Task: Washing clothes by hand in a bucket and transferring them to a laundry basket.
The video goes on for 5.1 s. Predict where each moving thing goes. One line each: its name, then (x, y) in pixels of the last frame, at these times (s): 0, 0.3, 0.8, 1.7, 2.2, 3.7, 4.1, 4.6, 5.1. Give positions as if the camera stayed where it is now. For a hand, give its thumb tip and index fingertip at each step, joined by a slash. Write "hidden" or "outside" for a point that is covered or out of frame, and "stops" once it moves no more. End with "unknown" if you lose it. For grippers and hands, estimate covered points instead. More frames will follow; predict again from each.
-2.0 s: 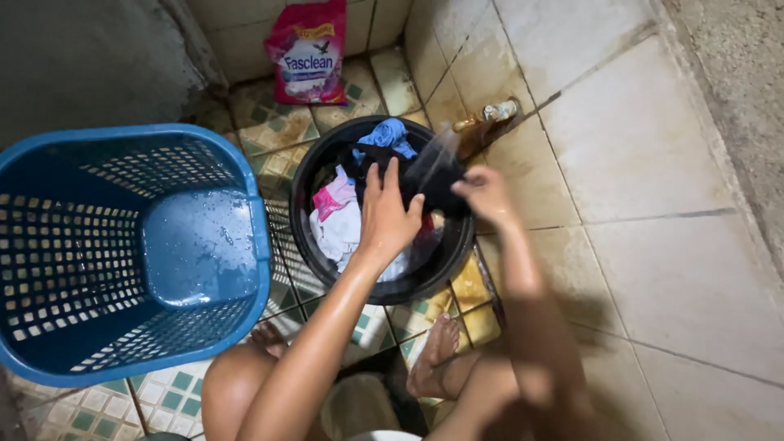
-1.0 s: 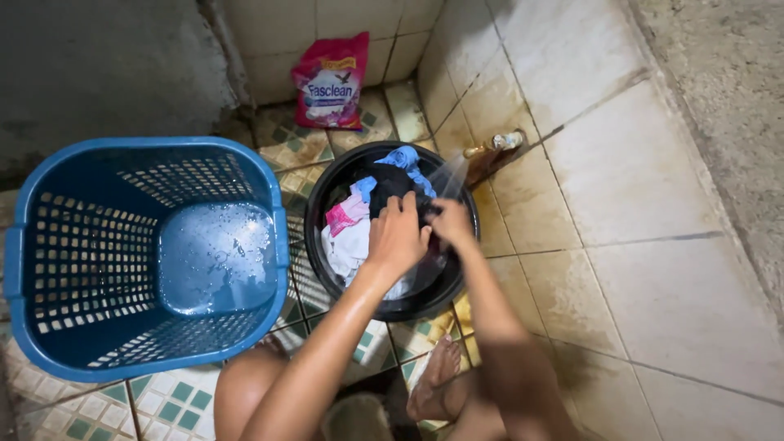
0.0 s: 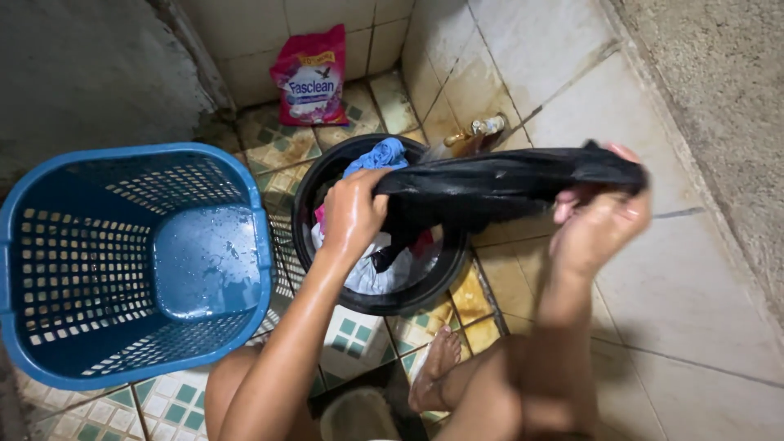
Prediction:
black garment: (490, 186) (531, 190) (431, 200) (413, 204) (499, 234) (391, 191) stops
pale blue-grey garment: (382, 276) (382, 276) (382, 276) (382, 276) hidden (393, 277) (428, 228) (466, 209) (409, 270)
left hand: (382, 193)/(390, 169) (387, 196)/(404, 147) (401, 208)/(387, 175) (400, 231)/(381, 196) (421, 255)/(428, 233) (399, 212)/(387, 182) (402, 279)/(388, 222) (436, 214)/(436, 199) (399, 258)/(394, 254)
right hand: (619, 168)/(609, 149) (677, 204)/(682, 161) (487, 169)/(487, 145) (446, 166)/(443, 165) (593, 192)/(588, 211) (376, 248)/(375, 229) (445, 221)/(447, 206) (503, 189)/(519, 175) (438, 237)/(435, 237)

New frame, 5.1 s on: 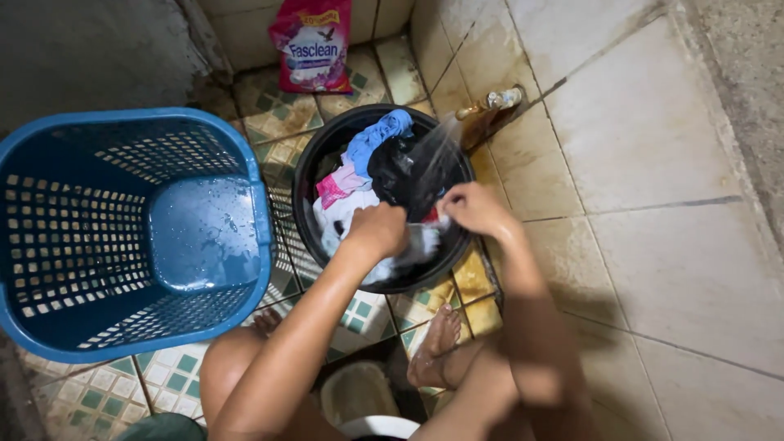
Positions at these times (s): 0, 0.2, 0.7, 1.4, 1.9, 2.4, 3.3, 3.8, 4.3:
black garment: (402, 172) (402, 172) (402, 172) (402, 172) (402, 172) (367, 164) (416, 180) (409, 185) (404, 171)
pale blue-grey garment: (410, 245) (398, 252) (392, 247) hidden hidden hidden hidden hidden hidden
red garment: (431, 214) (431, 214) (443, 211) (463, 205) (538, 201) (403, 219) (383, 245) stops
beige garment: hidden hidden hidden (458, 253) (524, 261) (433, 239) (416, 241) stops
left hand: (400, 232)/(394, 228) (403, 231)/(390, 221) (407, 227)/(392, 215) (406, 237)/(404, 223) (453, 231)/(480, 197) (383, 202)/(368, 187) (377, 216)/(363, 174) (378, 212)/(364, 181) (384, 175)/(361, 139)
right hand: (441, 210)/(438, 210) (455, 194)/(450, 193) (412, 223)/(420, 216) (512, 193)/(512, 197) (630, 180)/(646, 200) (419, 191)/(422, 175) (428, 185)/(433, 174) (408, 201)/(430, 155) (388, 207)/(402, 178)

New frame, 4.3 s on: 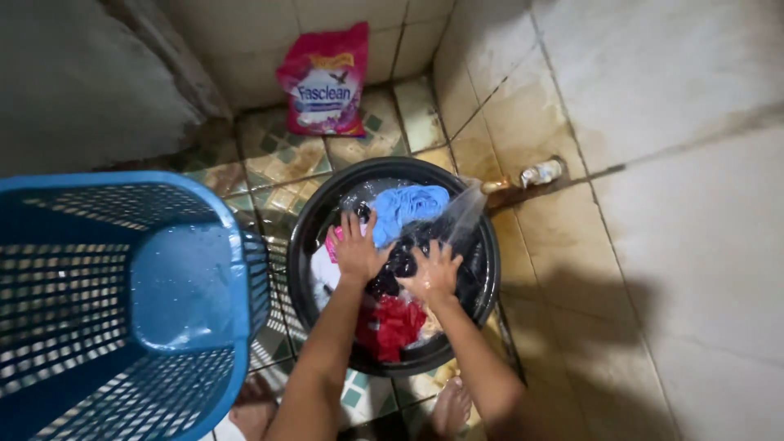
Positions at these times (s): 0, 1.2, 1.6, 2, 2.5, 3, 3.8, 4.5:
black garment: (416, 251) (415, 269) (415, 269) (415, 269) (415, 269) (415, 269) (517, 293) (439, 264)
red garment: (392, 325) (392, 325) (392, 325) (391, 333) (411, 329) (399, 324) outside outside
left hand: (395, 246)/(373, 206) (367, 274)/(366, 241) (358, 328)/(338, 305) (378, 355)/(374, 322) (395, 333)/(377, 315) (403, 305)/(386, 284) (426, 301)/(439, 265) (420, 265)/(378, 211)
right hand: (398, 281)/(415, 248) (427, 278)/(455, 255) (388, 342)/(403, 313) (383, 354)/(394, 340) (451, 238)/(446, 244) (425, 288)/(434, 250) (601, 342)/(585, 301) (464, 241)/(480, 251)

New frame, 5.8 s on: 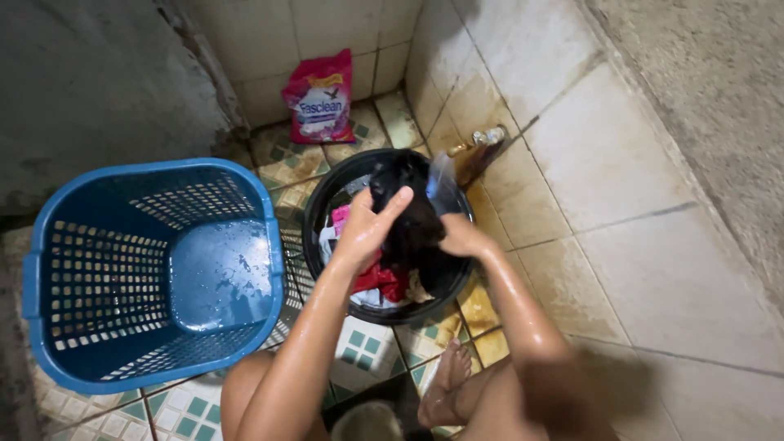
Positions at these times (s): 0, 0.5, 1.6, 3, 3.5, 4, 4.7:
black garment: (407, 208) (425, 211) (477, 216) (415, 221) (406, 232) (451, 229) (409, 237)
left hand: (406, 192)/(410, 186) (384, 192)/(352, 177) (432, 236)/(401, 210) (410, 228)/(386, 194) (398, 226)/(381, 204) (416, 248)/(411, 224) (395, 213)/(377, 188)
right hand: (432, 239)/(425, 220) (479, 190)/(471, 172) (547, 179)/(537, 186) (423, 243)/(424, 221) (406, 224)/(415, 218) (471, 201)/(477, 186) (434, 237)/(431, 231)

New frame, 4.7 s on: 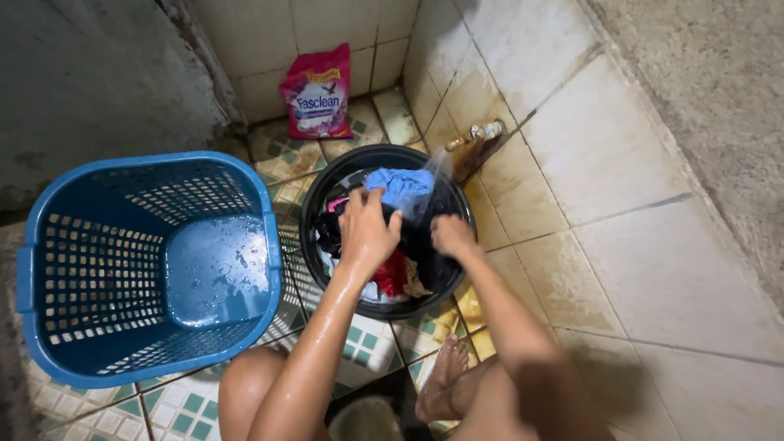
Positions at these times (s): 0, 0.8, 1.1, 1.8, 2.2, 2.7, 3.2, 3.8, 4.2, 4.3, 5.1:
black garment: (410, 235) (443, 218) (452, 201) (416, 201) (404, 205) (404, 235) (392, 224) (412, 225) (428, 207) (442, 201) (413, 211)
left hand: (398, 211)/(379, 186) (437, 269)/(408, 195) (436, 235)/(436, 215) (430, 204)/(415, 178) (379, 187)/(372, 174) (406, 218)/(412, 221) (376, 187)/(390, 201) (406, 200)/(387, 189) (416, 248)/(376, 187) (422, 242)/(391, 180) (396, 191)/(393, 187)
right hand: (436, 235)/(433, 229) (471, 199)/(469, 192) (504, 183)/(496, 171) (427, 199)/(402, 208) (431, 188)/(429, 181) (378, 288)/(388, 267) (402, 247)/(409, 233) (422, 213)/(424, 206) (466, 183)/(455, 184) (494, 190)/(470, 183) (439, 188)/(414, 186)

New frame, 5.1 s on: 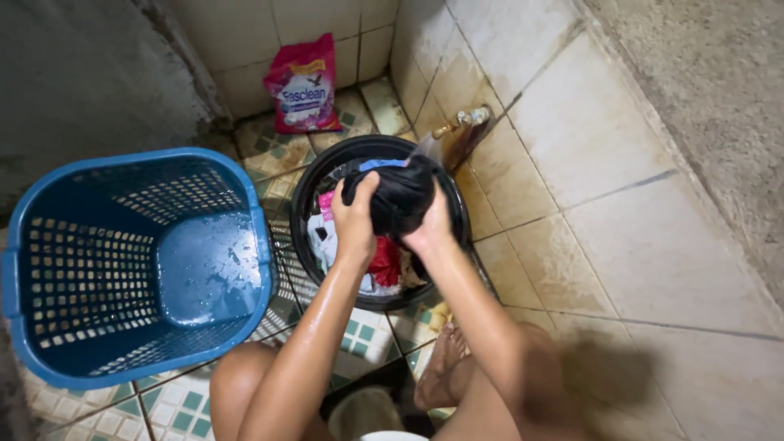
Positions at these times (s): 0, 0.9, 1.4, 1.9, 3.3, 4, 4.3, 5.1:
black garment: (398, 196) (387, 263) (386, 192) (394, 188) (412, 201) (405, 196) (407, 166) (400, 183)
left hand: (379, 176)/(377, 172) (403, 245)/(398, 229) (362, 177)/(344, 174) (392, 198)/(367, 172) (402, 179)/(404, 170) (390, 179)/(396, 168) (398, 148)/(399, 132) (349, 176)/(355, 147)
right hand: (424, 172)/(399, 171) (348, 309)/(340, 296) (412, 170)/(419, 148) (407, 176)/(407, 162) (442, 207)/(438, 200) (453, 207)/(452, 189) (453, 207)/(454, 185) (460, 177)/(454, 171)

